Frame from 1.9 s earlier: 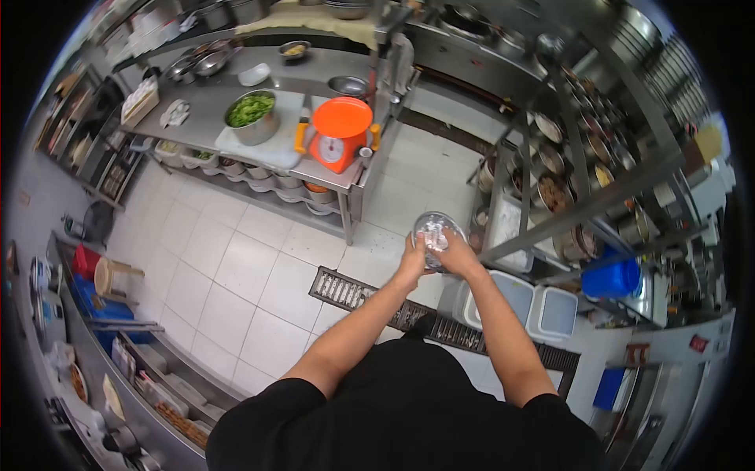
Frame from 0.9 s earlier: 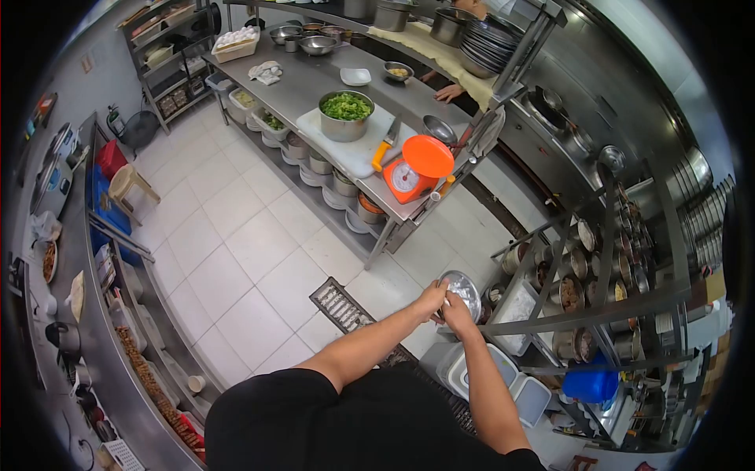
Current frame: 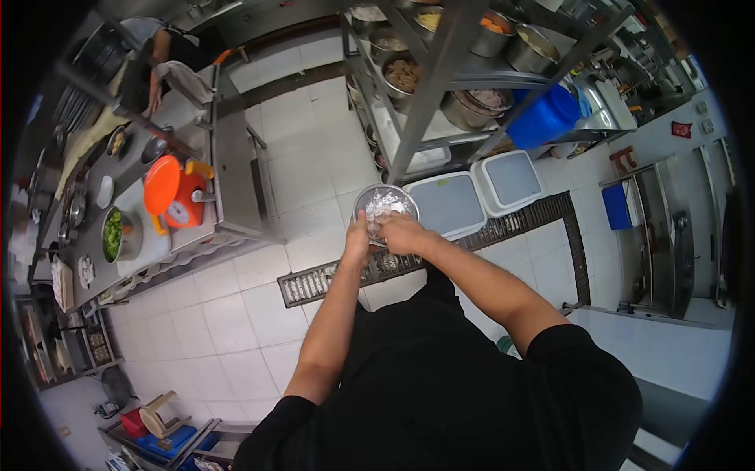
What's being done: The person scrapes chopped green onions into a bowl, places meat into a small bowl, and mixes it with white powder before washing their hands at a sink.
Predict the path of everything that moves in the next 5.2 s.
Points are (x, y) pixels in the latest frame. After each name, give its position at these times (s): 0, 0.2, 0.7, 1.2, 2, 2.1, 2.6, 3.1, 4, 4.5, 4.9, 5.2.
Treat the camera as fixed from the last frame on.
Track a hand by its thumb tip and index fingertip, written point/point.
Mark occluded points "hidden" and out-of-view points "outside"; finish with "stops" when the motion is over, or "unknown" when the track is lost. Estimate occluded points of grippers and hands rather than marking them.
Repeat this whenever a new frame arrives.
small steel bowl of meat and white powder: (386, 213) (411, 201) (414, 209) (413, 203) (414, 210) (416, 211) (387, 201) (393, 207) (387, 199) (390, 202) (385, 202) (401, 207)
left hand: (360, 210)/(370, 210) (393, 202)/(398, 204) (398, 215)/(399, 216) (396, 206)/(396, 209) (396, 207)/(399, 208) (396, 206)/(399, 209) (365, 205)/(367, 205) (369, 207)/(373, 209) (368, 204)/(363, 203) (369, 205)/(370, 204) (361, 205)/(358, 204) (376, 208)/(377, 208)
right hand: (392, 239)/(380, 233) (419, 216)/(409, 212) (421, 152)/(417, 143) (423, 155)/(421, 156) (415, 221)/(403, 216) (415, 216)/(405, 214) (395, 207)/(381, 192) (386, 225)/(383, 220) (382, 216)/(377, 209) (382, 215)/(378, 207) (385, 222)/(380, 213) (389, 227)/(391, 226)

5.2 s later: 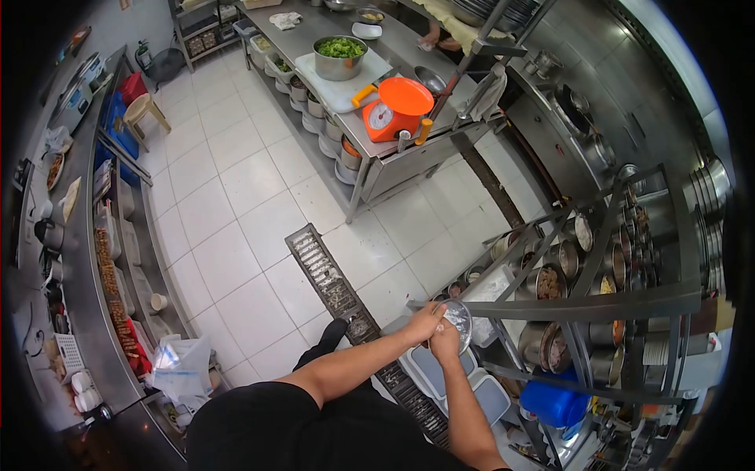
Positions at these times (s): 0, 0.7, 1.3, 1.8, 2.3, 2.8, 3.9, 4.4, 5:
small steel bowl of meat and white powder: (449, 326) (461, 305) (464, 297) (473, 285) (459, 319) (461, 300) (456, 318) (451, 335) (437, 326)
left hand: (444, 306)/(439, 306) (452, 293)/(445, 283) (450, 277)/(449, 278) (457, 269)/(458, 266) (452, 292)/(450, 299) (445, 282)/(447, 284) (444, 297)/(447, 301) (443, 319)/(443, 323) (428, 312)/(427, 316)
right hand: (431, 323)/(430, 324) (444, 314)/(451, 303) (452, 296)/(455, 292) (454, 291)/(464, 281) (450, 310)/(454, 308) (455, 308)/(464, 296) (440, 341)/(437, 323) (450, 351)/(451, 337) (474, 318)/(477, 316)

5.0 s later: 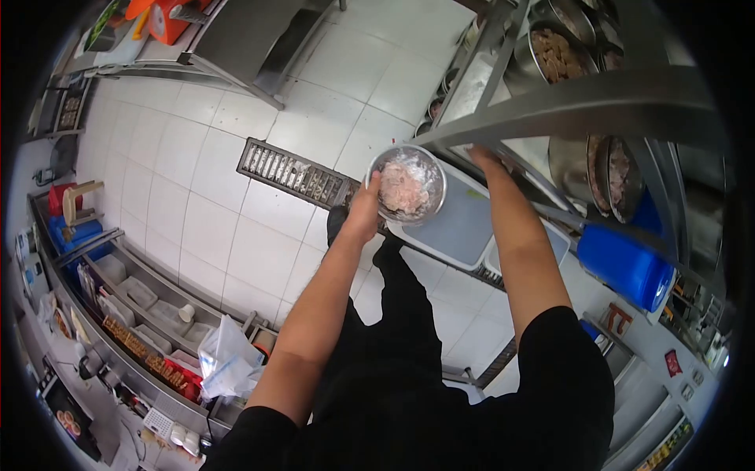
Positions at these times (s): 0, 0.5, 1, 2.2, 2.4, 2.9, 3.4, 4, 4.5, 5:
small steel bowl of meat and white powder: (406, 185) (425, 184) (437, 194) (417, 180) (413, 199) (399, 175) (412, 193) (386, 175) (397, 185) (403, 205)
left hand: (376, 174)/(387, 175) (395, 170)/(398, 166) (406, 175)/(416, 172) (374, 161)/(376, 138) (375, 165)/(382, 148) (349, 147)/(373, 140) (373, 157)/(390, 149) (335, 140)/(363, 133) (342, 155)/(365, 135) (358, 172)/(378, 150)
right hand: (472, 142)/(476, 136) (472, 177)/(465, 168) (430, 210)/(428, 175) (378, 183)/(390, 153) (372, 203)/(379, 178) (409, 198)/(409, 156) (367, 206)/(374, 195) (377, 192)/(373, 171) (415, 145)/(416, 140) (420, 149)/(418, 154)

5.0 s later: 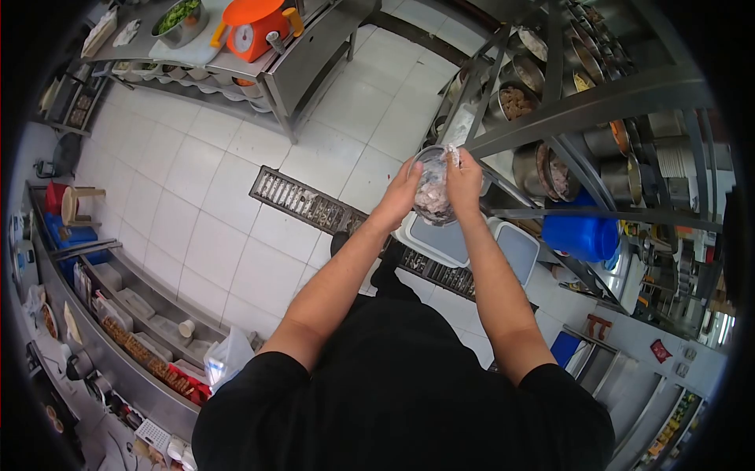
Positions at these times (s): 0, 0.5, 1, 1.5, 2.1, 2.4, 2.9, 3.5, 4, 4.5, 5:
small steel bowl of meat and white powder: (438, 185) (434, 183) (438, 190) (428, 170) (430, 169) (432, 192) (427, 167) (434, 177) (429, 154) (432, 181) (422, 153)
left hand: (418, 163)/(420, 158) (417, 161)/(417, 157) (419, 168)/(422, 163) (405, 154)/(405, 150) (409, 153)/(406, 149) (414, 165)/(415, 166) (405, 155)/(402, 145) (410, 159)/(406, 153) (399, 142)/(396, 136) (407, 160)/(406, 158) (394, 140)/(392, 132)
right hand: (448, 154)/(445, 158) (447, 160)/(441, 164) (453, 157)/(446, 161) (438, 185)/(434, 168) (410, 186)/(412, 169) (407, 202)/(406, 196) (420, 186)/(421, 171) (408, 188)/(408, 181) (415, 170)/(415, 151) (405, 194)/(404, 191) (412, 168)/(413, 149)

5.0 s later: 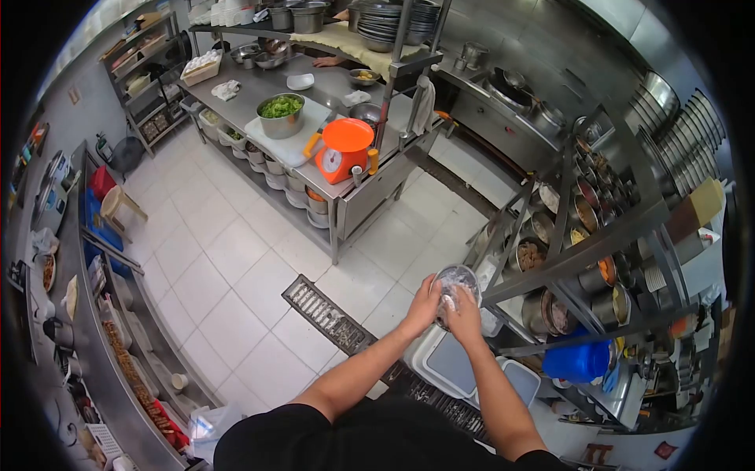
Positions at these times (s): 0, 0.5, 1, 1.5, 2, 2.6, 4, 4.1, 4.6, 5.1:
small steel bowl of meat and white powder: (455, 294) (453, 300) (445, 270) (441, 281) (336, 241) (210, 196) (258, 81) (261, 81) (279, 74) (279, 74)
left hand: (439, 282)/(436, 276) (435, 285)/(432, 280) (420, 261)/(420, 254) (414, 270)/(411, 264) (306, 240)/(315, 236) (192, 201)/(203, 200) (247, 83)/(253, 88) (251, 81)/(257, 86) (270, 78)/(272, 85) (307, 83)/(310, 85)
right hand: (447, 304)/(449, 291) (429, 310)/(428, 306) (436, 287)/(439, 272) (418, 295)/(415, 288) (332, 258)/(328, 244) (201, 215)/(209, 217) (295, 76)/(295, 78) (299, 76)/(298, 79) (313, 71)/(311, 73) (299, 144)/(296, 146)

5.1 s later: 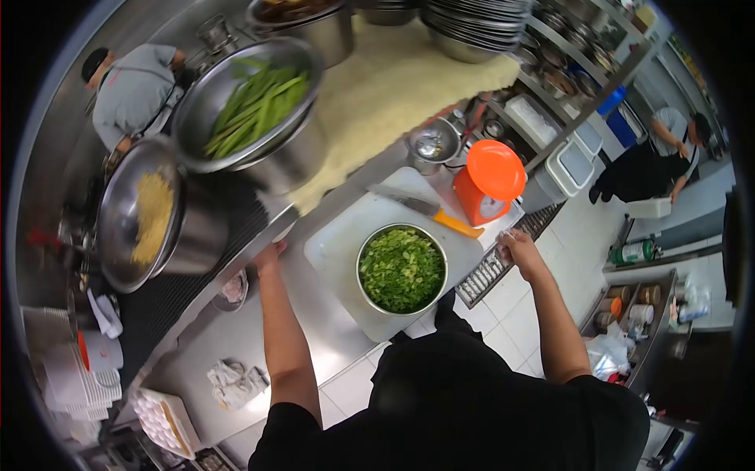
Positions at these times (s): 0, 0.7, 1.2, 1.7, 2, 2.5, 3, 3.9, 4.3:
steel pot of chopped green onions: (401, 270) (401, 270) (401, 270) (401, 270) (401, 270) (401, 270) (401, 270) (492, 232) (570, 183)
empty steel bowl: (434, 140) (434, 140) (432, 129) (383, 136) (398, 136) stops
left hand: (269, 231)/(269, 229) (366, 153)/(362, 161) (414, 142)/(409, 142) (364, 149)/(366, 150) (378, 142)/(375, 149) (312, 270)/(312, 274) (359, 291)/(356, 288) (474, 249)/(472, 238) (563, 185)/(562, 176)
right hand: (501, 236)/(498, 241) (539, 261)/(537, 266) (542, 246)/(541, 250) (539, 244)/(537, 247) (537, 244)/(536, 248) (529, 258)/(529, 262) (523, 286)/(523, 291) (546, 278)/(547, 280) (568, 290)/(567, 292)

